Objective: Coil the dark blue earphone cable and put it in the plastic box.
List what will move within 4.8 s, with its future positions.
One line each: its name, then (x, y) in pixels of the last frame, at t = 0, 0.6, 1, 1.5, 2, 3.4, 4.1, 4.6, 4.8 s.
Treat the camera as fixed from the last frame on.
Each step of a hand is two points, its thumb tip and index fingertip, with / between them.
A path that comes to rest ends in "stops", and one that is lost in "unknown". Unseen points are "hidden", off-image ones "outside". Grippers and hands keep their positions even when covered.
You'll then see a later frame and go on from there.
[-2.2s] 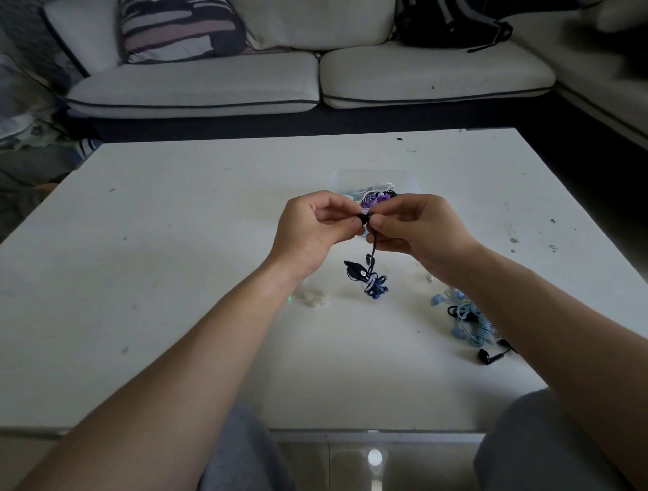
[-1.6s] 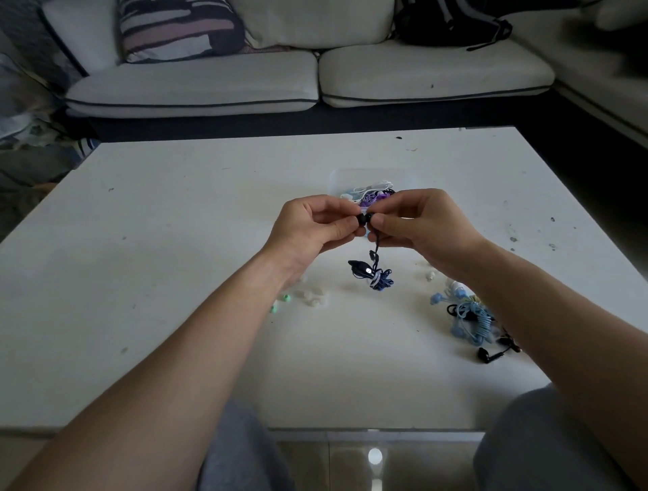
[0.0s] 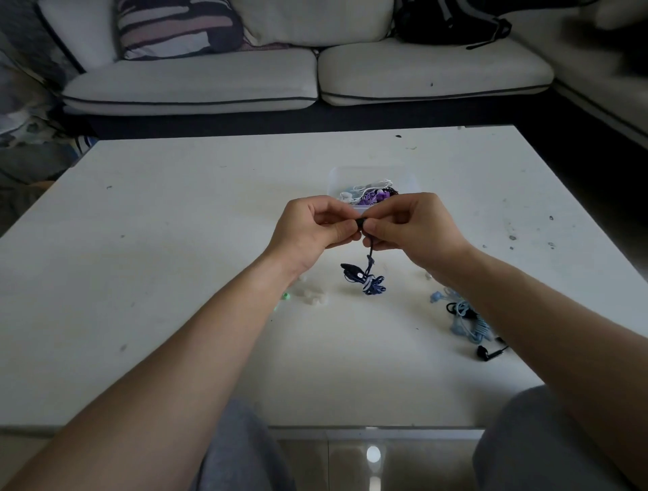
dark blue earphones: (366, 275) (371, 276) (370, 280) (373, 276) (371, 271) (379, 261) (386, 256) (375, 265) (373, 266)
left hand: (351, 229)/(355, 220) (356, 225)/(361, 215) (353, 229)/(355, 219) (358, 228)/(360, 217) (359, 232)/(359, 225) (346, 282)/(365, 261) (350, 269)/(347, 258) (334, 248)/(335, 240) (332, 252)/(337, 244)
right hand: (367, 228)/(365, 225) (372, 226)/(365, 223) (368, 227)/(361, 227) (372, 227)/(366, 229) (371, 232)/(368, 231) (385, 204)/(379, 201) (396, 203)/(398, 199) (384, 243)/(392, 247) (389, 250)/(399, 258)

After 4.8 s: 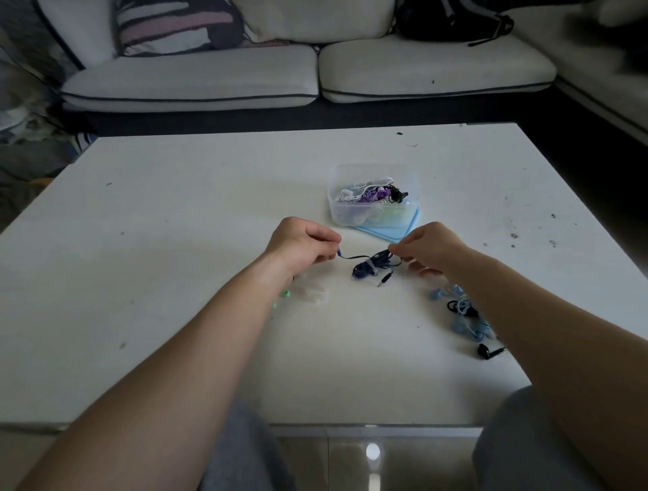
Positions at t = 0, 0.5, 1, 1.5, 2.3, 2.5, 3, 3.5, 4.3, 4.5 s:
dark blue earphones: (374, 264) (341, 267) (365, 273) (355, 279) (360, 282) (358, 280) (358, 281) (351, 275) (360, 287) (359, 285)
black ear tip: hidden hidden hidden hidden (288, 269) (285, 263) (323, 236) (334, 230) (344, 243) (346, 242)
left hand: (333, 250)/(337, 242) (334, 247)/(336, 235) (352, 251)/(352, 234) (340, 233)/(339, 225) (281, 272)/(289, 270) (278, 262)/(285, 262) (322, 247)/(323, 233) (327, 235)/(335, 222) (340, 252)/(340, 238) (342, 249)/(341, 236)
right hand: (390, 248)/(400, 256) (361, 262)/(363, 258) (370, 243)/(353, 237) (350, 233)/(353, 240) (349, 235)/(347, 241) (351, 235)/(348, 240) (349, 236)/(346, 240) (346, 229)/(341, 234) (350, 242)/(346, 245) (353, 240)/(351, 244)

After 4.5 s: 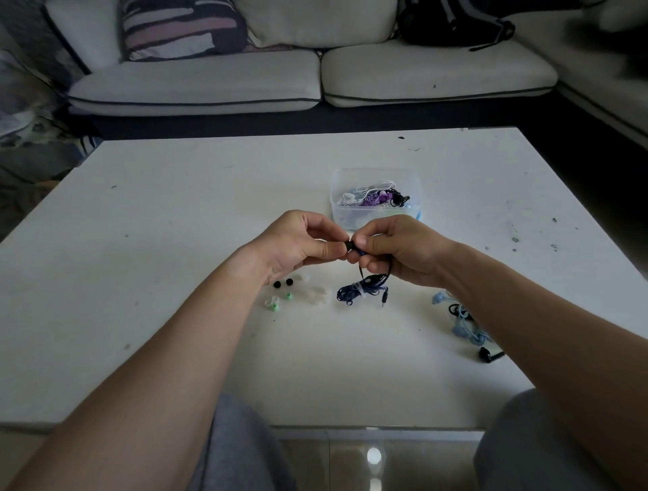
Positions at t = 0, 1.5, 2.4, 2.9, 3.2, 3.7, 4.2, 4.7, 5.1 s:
dark blue earphones: (361, 288) (370, 276) (373, 284) (375, 276) (369, 279) (373, 281) (385, 259) (371, 213) (353, 171)
black ear tip: (348, 245) (352, 238) (357, 243) (363, 235) (361, 232) (365, 234) (375, 206) (392, 165) (378, 134)
left hand: (345, 252)/(343, 239) (349, 246)/(350, 235) (354, 252)/(350, 241) (357, 238)/(359, 231) (357, 233)/(360, 229) (360, 233)/(361, 229) (377, 252)/(380, 239) (367, 215)/(364, 202) (345, 182)/(350, 161)
right hand: (355, 243)/(353, 247) (356, 234)/(359, 240) (362, 243)/(364, 246) (367, 236)/(366, 239) (366, 233)/(367, 236) (369, 234)/(370, 237) (383, 206)/(378, 209) (397, 167)/(389, 166) (381, 136)/(376, 139)

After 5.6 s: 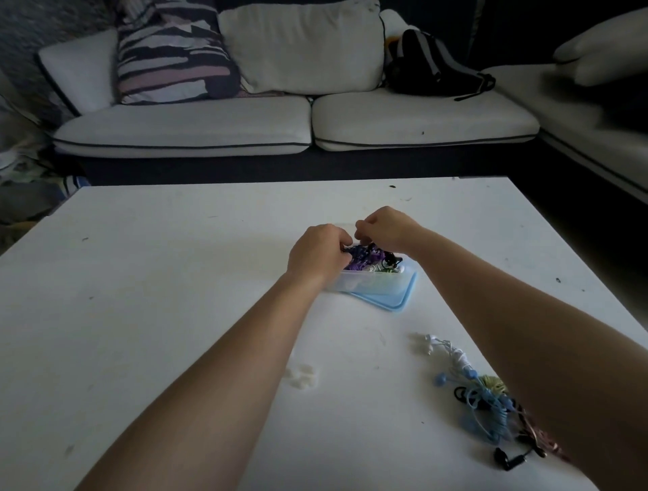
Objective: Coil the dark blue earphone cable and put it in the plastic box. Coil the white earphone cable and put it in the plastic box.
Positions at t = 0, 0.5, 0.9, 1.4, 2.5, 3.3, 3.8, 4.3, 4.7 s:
dark blue earphones: (358, 251) (363, 271) stops
white earphones: (452, 353) (452, 353) (452, 353) (452, 353) (447, 357) (344, 361) (334, 335) (347, 337) (346, 322)
clear plastic box: (369, 263) (369, 263) (361, 265) (365, 290) (365, 271) stops
blue plastic lid: (387, 294) (387, 294) (385, 295) (373, 275) (369, 260) stops
left hand: (343, 252)/(352, 239) (326, 252)/(347, 253) (316, 267)/(321, 270) (308, 308)/(306, 289) (443, 388)/(440, 376) (331, 343)/(333, 332) (275, 324)/(283, 316) (283, 352)/(299, 349) (294, 329)/(304, 324)
right hand: (360, 225)/(357, 240) (376, 222)/(371, 233) (413, 257)/(399, 241) (420, 278)/(414, 261) (449, 361)/(443, 344) (330, 340)/(327, 339) (317, 305)/(318, 310) (323, 312)/(319, 322) (321, 309)/(316, 301)

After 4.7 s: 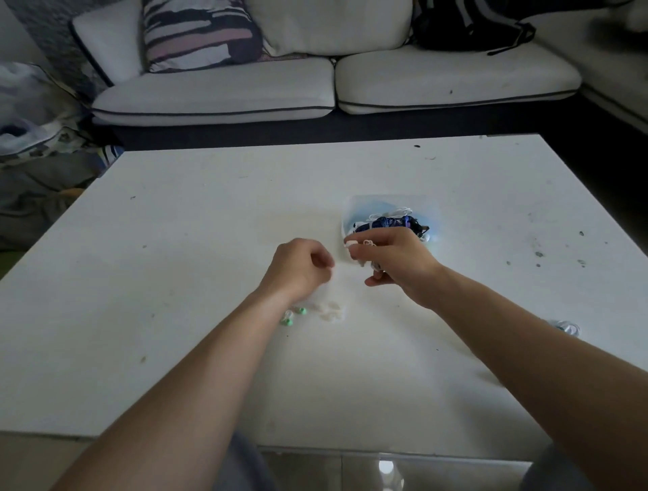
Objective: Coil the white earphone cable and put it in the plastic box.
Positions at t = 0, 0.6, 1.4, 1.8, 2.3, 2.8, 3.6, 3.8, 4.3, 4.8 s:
white earphones: (372, 259) (371, 246) (369, 242) (371, 244) (383, 251) (375, 253) (384, 257) stops
white ear tip: (331, 268) (340, 228) (342, 222) (345, 226) (350, 236) (349, 236) (358, 230) (370, 226) hidden hidden
white ear tip: hidden hidden hidden hidden hidden hidden hidden hidden (341, 311) (348, 259)
left hand: (324, 268)/(333, 264) (334, 225)/(337, 215) (339, 227)/(341, 216) (340, 227)/(347, 219) (346, 239)/(347, 230) (347, 239)/(348, 231) (335, 260)/(343, 259) (334, 301)/(343, 297) (340, 307)/(346, 305) (348, 257)/(346, 254)
right hand: (349, 248)/(344, 241) (354, 223)/(347, 227) (355, 217)/(352, 223) (358, 220)/(353, 227) (359, 234)/(356, 239) (358, 234)/(355, 238) (365, 231)/(360, 234) (373, 227)/(376, 229) (375, 232)/(369, 225) (374, 233)/(367, 226)

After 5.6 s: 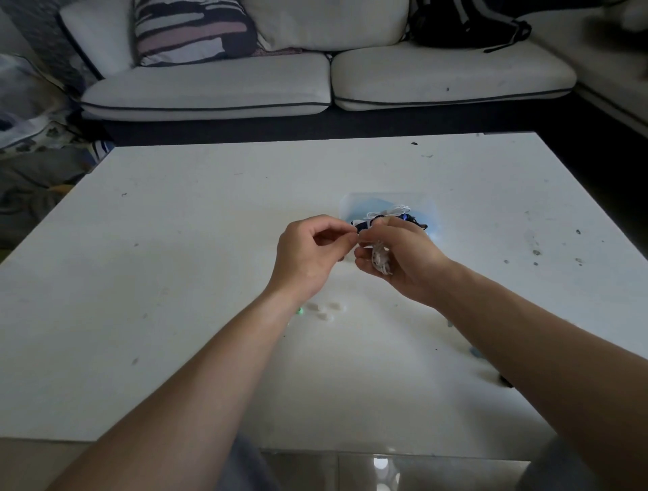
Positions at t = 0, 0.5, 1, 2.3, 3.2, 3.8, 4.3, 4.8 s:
white earphones: (381, 257) (382, 250) (375, 252) (377, 258) (372, 265) (379, 190) (386, 214) (386, 214)
left hand: (354, 237)/(356, 233) (347, 238)/(346, 222) (339, 234)/(345, 221) (345, 242)/(350, 228) (345, 242)/(348, 223) (353, 201)/(353, 186) (352, 214)/(363, 211) (477, 343)/(488, 315)
right hand: (359, 237)/(371, 235) (362, 230)/(357, 227) (360, 231)/(357, 227) (356, 241)/(358, 237) (367, 244)/(358, 250) (386, 185)/(382, 187) (434, 208)/(428, 210) (512, 323)/(505, 311)

